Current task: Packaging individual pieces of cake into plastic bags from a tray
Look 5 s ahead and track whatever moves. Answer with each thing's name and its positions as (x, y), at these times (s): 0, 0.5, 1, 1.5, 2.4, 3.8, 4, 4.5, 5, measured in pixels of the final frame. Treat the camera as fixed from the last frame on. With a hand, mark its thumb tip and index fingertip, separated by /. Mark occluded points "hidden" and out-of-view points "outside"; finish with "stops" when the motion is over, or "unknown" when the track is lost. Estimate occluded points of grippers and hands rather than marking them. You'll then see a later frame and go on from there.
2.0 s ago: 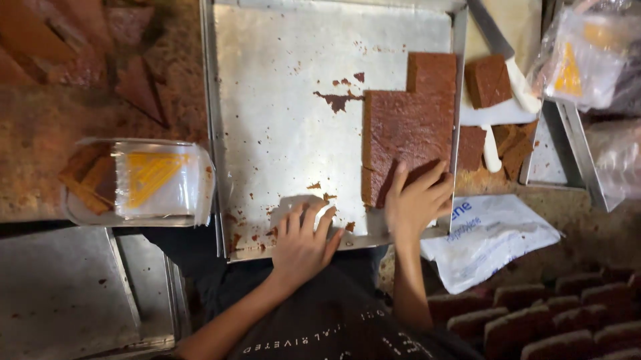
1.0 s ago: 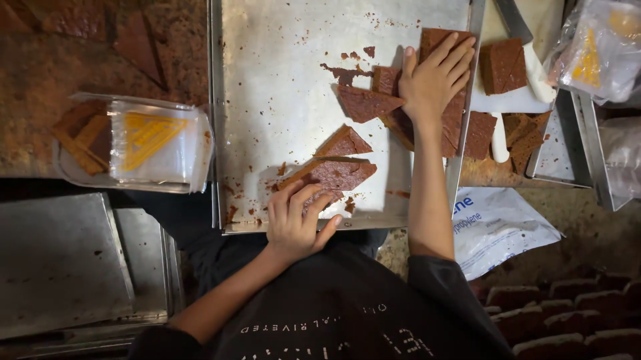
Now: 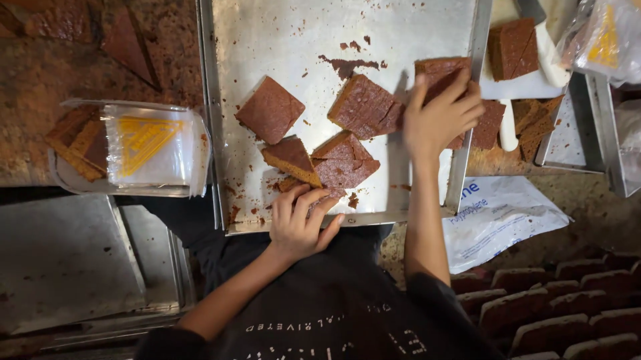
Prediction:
triangular cake slice: (291, 160) (291, 160) (291, 160) (259, 181) (208, 151) hidden hidden hidden hidden
triangular cake slice: (262, 118) (262, 118) (262, 118) (262, 118) hidden (196, 157) (191, 164) (214, 148) (210, 171)
diagonally cut cake square: (441, 78) (377, 85) stops
diagonally cut cake square: (453, 138) (398, 138) (389, 135) stops
clear plastic tub with bags and cake scraps: (130, 148) (130, 148) (122, 141) (110, 142) stops
clear plastic bag with yellow label: (152, 145) (152, 145) (147, 140) (145, 139) (225, 166) hidden hidden hidden hidden
clear plastic bag with yellow label: hidden hidden hidden hidden (119, 162) (95, 159) (88, 165) (78, 167) (100, 155)
left hand: (341, 214)/(336, 199) (320, 225)/(319, 218) (153, 157)/(169, 166) (165, 151)/(160, 160) (255, 207)/(266, 198) (172, 170)/(157, 131) (168, 170)/(151, 120) (152, 167)/(136, 134) (133, 139)/(114, 124)
right hand: (419, 77)/(466, 70) (413, 103)/(452, 94) (268, 214)/(248, 177) (263, 197)/(276, 168) (251, 167)/(263, 150) (201, 183)/(191, 158) (206, 199)/(182, 188) (251, 174)/(246, 163) (255, 213)/(259, 202)

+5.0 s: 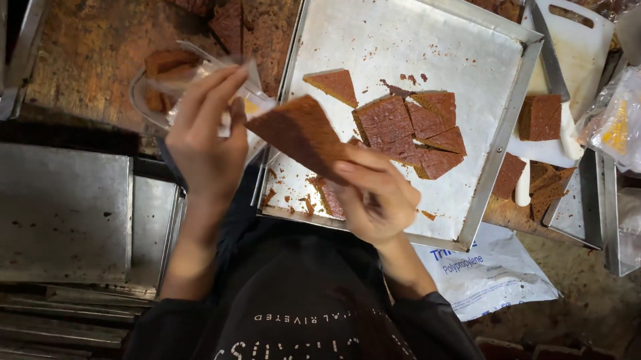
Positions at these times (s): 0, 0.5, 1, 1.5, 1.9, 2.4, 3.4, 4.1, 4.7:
triangular cake slice: (334, 85) (334, 85) (334, 85) (325, 69) (333, 112) (319, 117) (346, 76) (338, 102) (280, 133)
clear plastic bag with yellow label: (220, 95) (291, 108) hidden hidden hidden hidden hidden hidden hidden
left hand: (236, 95)/(238, 74) (288, 124)/(304, 93) (264, 120)/(248, 105) (252, 130)/(250, 114) (246, 120)/(230, 119) (250, 129)/(254, 122) (249, 118)/(242, 89) (230, 117)/(255, 93) (250, 134)/(268, 76)
right hand: (334, 178)/(344, 167) (311, 156)/(304, 141) (371, 78)/(392, 47) (326, 85)/(328, 71) (315, 135)/(329, 115) (351, 145)/(348, 116) (333, 72)/(363, 62) (368, 105)/(366, 88) (293, 161)/(289, 144)

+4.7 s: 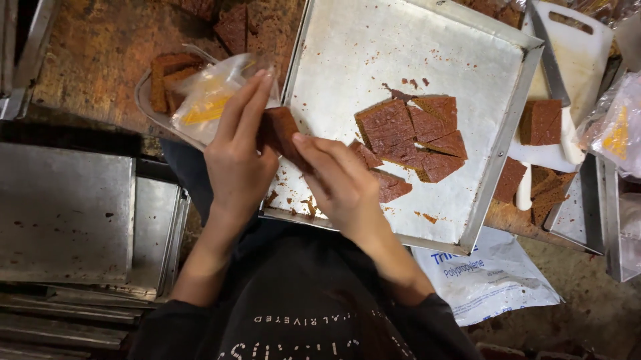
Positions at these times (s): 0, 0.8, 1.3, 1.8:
glossy angular cake piece: (389, 186) (389, 186) (342, 185) (350, 103)
left hand: (254, 136)/(273, 80) (260, 130)/(253, 135) (246, 129)/(239, 123) (238, 132)/(262, 108)
right hand: (296, 162)/(293, 145) (351, 154)/(363, 136) (331, 225)/(340, 191) (356, 137)/(349, 106)

